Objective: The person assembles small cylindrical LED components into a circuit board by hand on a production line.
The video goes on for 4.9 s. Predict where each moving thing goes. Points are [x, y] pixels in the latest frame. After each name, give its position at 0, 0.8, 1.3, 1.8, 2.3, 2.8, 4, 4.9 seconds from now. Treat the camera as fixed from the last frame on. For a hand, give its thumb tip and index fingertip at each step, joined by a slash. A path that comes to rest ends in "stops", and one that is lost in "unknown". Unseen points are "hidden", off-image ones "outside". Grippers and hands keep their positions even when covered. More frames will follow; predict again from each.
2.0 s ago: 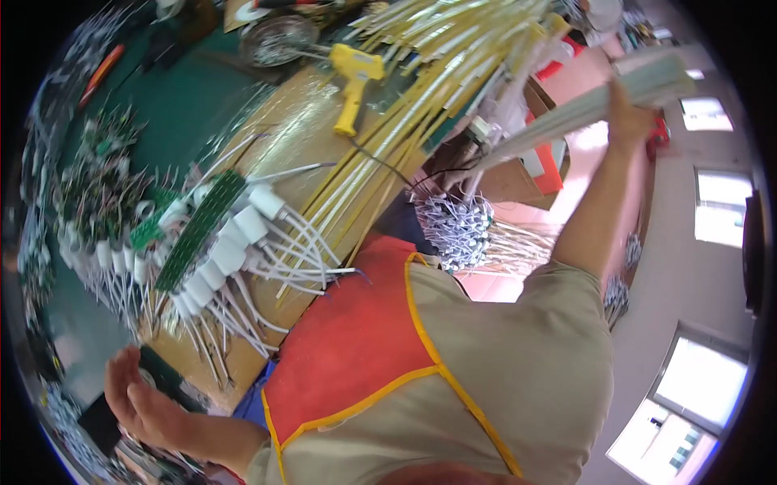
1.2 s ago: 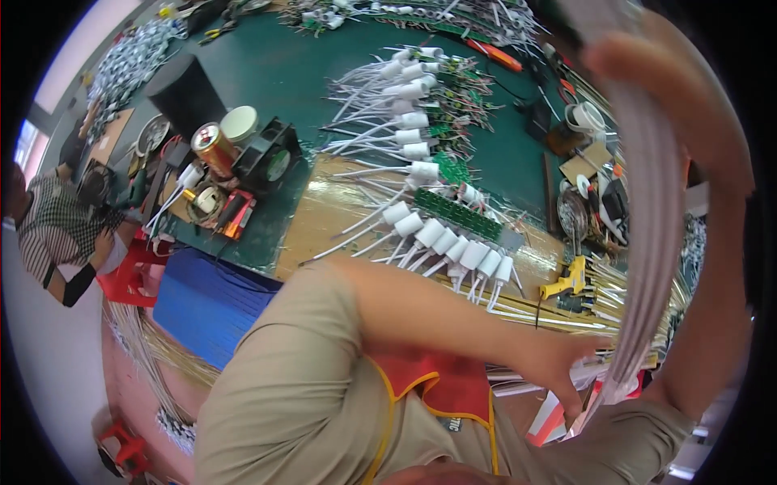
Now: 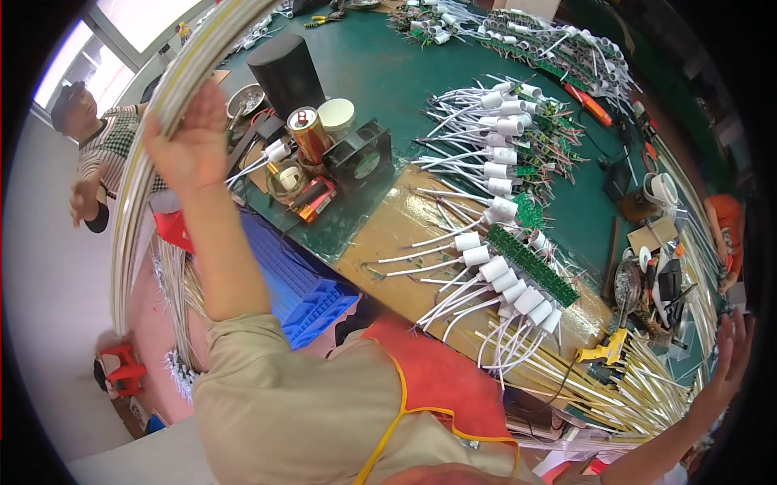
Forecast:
bundle of long LED strips: [170, 97] [96, 185] [461, 92] stops
left hand: [153, 111]/[184, 84] [85, 213]/[100, 191] [370, 220]/[385, 193] [490, 235]/[483, 216] [487, 243]/[492, 229] [489, 245]/[490, 232] [521, 262]/[518, 250] [528, 255]/[523, 249]
right hand: [728, 344]/[743, 320] [682, 369]/[691, 353] [607, 358]/[616, 341] [557, 307]/[562, 303] [577, 304]/[576, 299] [578, 288]/[567, 277] [547, 279]/[544, 265] [611, 256]/[603, 246]

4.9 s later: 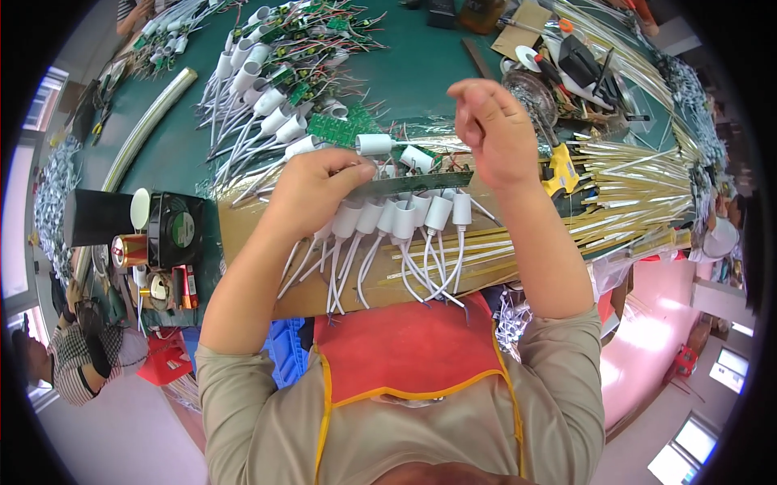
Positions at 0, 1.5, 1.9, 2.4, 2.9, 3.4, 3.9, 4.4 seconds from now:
green circuit board panel with white caps: [398, 184] [393, 181] [388, 186] [388, 191] [384, 202] [382, 204] [384, 211] [365, 191]
left hand: [367, 173]/[364, 168] [329, 184]/[321, 167] [318, 170]/[320, 169] [322, 197]/[329, 184] [345, 222]/[340, 206] [345, 219]/[348, 195] [343, 223]/[357, 193] [320, 209]/[325, 179]
right hand: [464, 98]/[448, 93] [467, 167]/[463, 157] [449, 187]/[444, 170] [454, 184]/[447, 172] [439, 201]/[432, 181] [437, 193]/[424, 179] [440, 197]/[417, 182] [427, 187]/[433, 137]

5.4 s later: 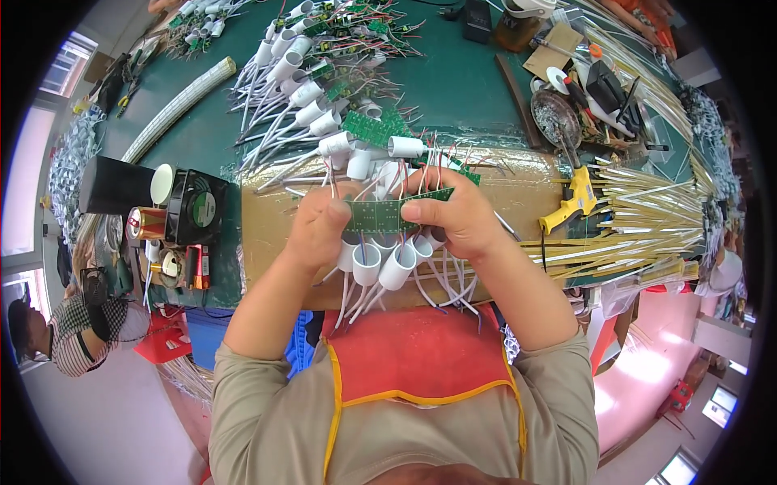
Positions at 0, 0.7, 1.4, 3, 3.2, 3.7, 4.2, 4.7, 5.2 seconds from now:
green circuit board panel with white caps: [382, 216] [375, 215] [378, 209] [361, 197] [353, 214] [344, 210] [343, 212] [272, 168] outside
left hand: [339, 204]/[373, 216] [360, 212]/[378, 209] [363, 208]/[372, 206] [359, 217]/[358, 186] [369, 235]/[366, 194] [361, 229]/[363, 195] [351, 228]/[354, 194] [263, 195]/[284, 140] outside
right hand: [404, 210]/[400, 195] [391, 208]/[389, 190] [388, 203]/[390, 180] [375, 204]/[390, 177] [386, 208]/[392, 190] [374, 213]/[382, 202] [367, 198]/[365, 192] [433, 166]/[442, 148] [465, 186]/[475, 176]

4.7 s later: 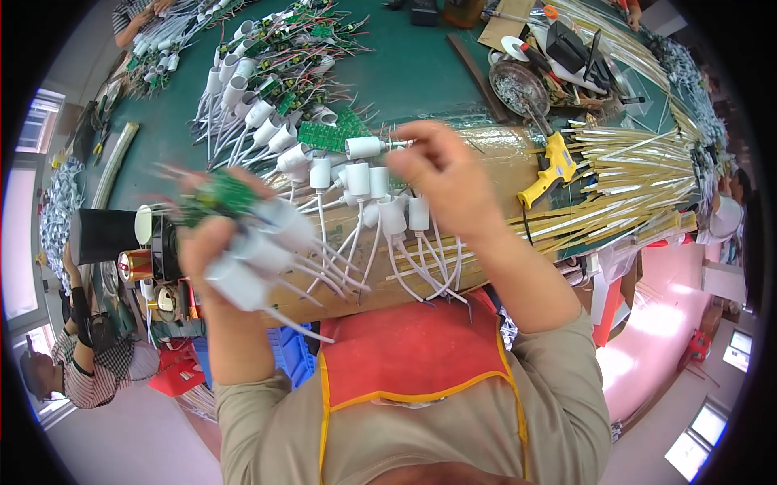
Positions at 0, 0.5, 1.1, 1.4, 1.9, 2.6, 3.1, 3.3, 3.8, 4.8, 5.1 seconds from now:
green circuit board panel with white caps: [221, 200] [212, 22] [288, 47] [271, 61] [271, 61] [271, 61] [271, 61] [271, 61] [271, 61] hidden hidden
short green circuit board section with white caps: [418, 173] [420, 174] [416, 187] [412, 196] [392, 217] [387, 211] [387, 231] [372, 217] [200, 202] [285, 64] [301, 71]
left hand: [219, 227]/[232, 168] [235, 23]/[215, 12] [305, 66]/[280, 19] [388, 223]/[369, 212] [406, 229]/[402, 226] [397, 235]/[395, 230] [395, 247]/[397, 225] [395, 234]/[390, 211] [198, 220]/[206, 183] [328, 80]/[269, 33] [302, 126]/[262, 91]
right hand: [387, 162]/[398, 141] [433, 175]/[443, 162] [410, 190]/[410, 170] [399, 205]/[404, 183] [388, 214]/[397, 200] [392, 217]/[393, 204] [402, 226]/[399, 216] [392, 212]/[394, 204] [429, 160]/[424, 141] [420, 152]/[430, 152] [415, 164]/[413, 148]

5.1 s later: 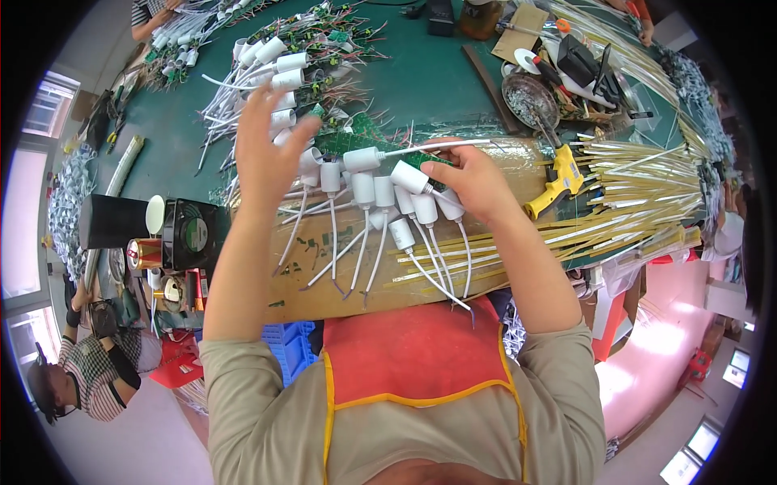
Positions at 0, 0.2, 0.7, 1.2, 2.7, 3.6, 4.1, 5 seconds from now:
green circuit board panel with white caps: [391, 148] [389, 185] [383, 179] [399, 187] [418, 194] [396, 216] [383, 218] [389, 193]
single white cap with small board and cable: hidden hidden [314, 188] [321, 194] [241, 73] [258, 91] stops
left hand: [319, 126]/[282, 90] [366, 222]/[354, 179] [318, 188]/[306, 156] [301, 199]/[305, 176] [249, 75]/[247, 55] [368, 236]/[370, 211] [364, 238]/[368, 212] [358, 207]/[358, 192]
right hand: [425, 169]/[424, 153] [425, 205]/[427, 157] [427, 199]/[429, 182] [454, 207]/[452, 181] [482, 207]/[482, 179] [418, 214]/[408, 161] [399, 231]/[399, 209] [442, 161]/[440, 135]

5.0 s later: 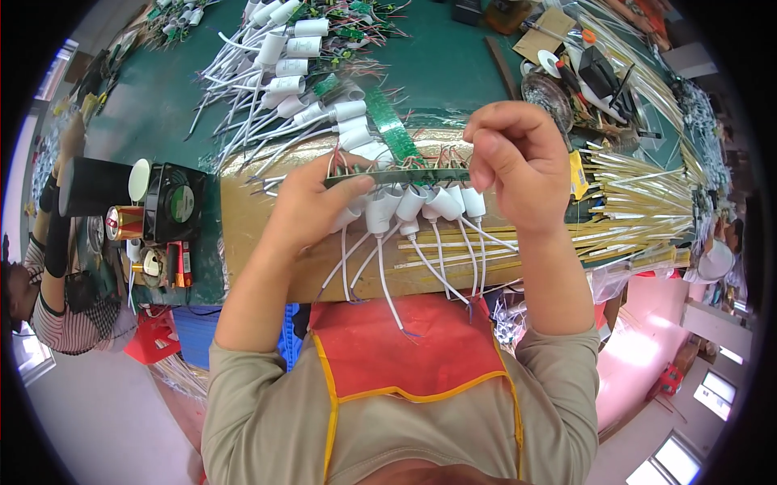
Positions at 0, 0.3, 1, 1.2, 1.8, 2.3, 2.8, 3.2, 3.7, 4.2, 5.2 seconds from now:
left hand: [367, 187]/[366, 171] [373, 185]/[373, 167] [366, 176]/[370, 161] [363, 162]/[366, 154] [344, 181]/[353, 170] [344, 188]/[351, 177] [340, 173]/[347, 162] [337, 179]/[347, 165] [338, 176]/[345, 165] [341, 176]/[348, 164] [344, 173]/[342, 141]
right hand: [475, 151]/[477, 123] [421, 184]/[413, 145] [411, 163]/[412, 160] [451, 124]/[451, 125] [458, 183]/[447, 169] [460, 188]/[455, 167] [490, 151]/[496, 133] [442, 180]/[436, 147] [430, 144]/[414, 155] [418, 160]/[419, 143] [358, 117]/[379, 118]

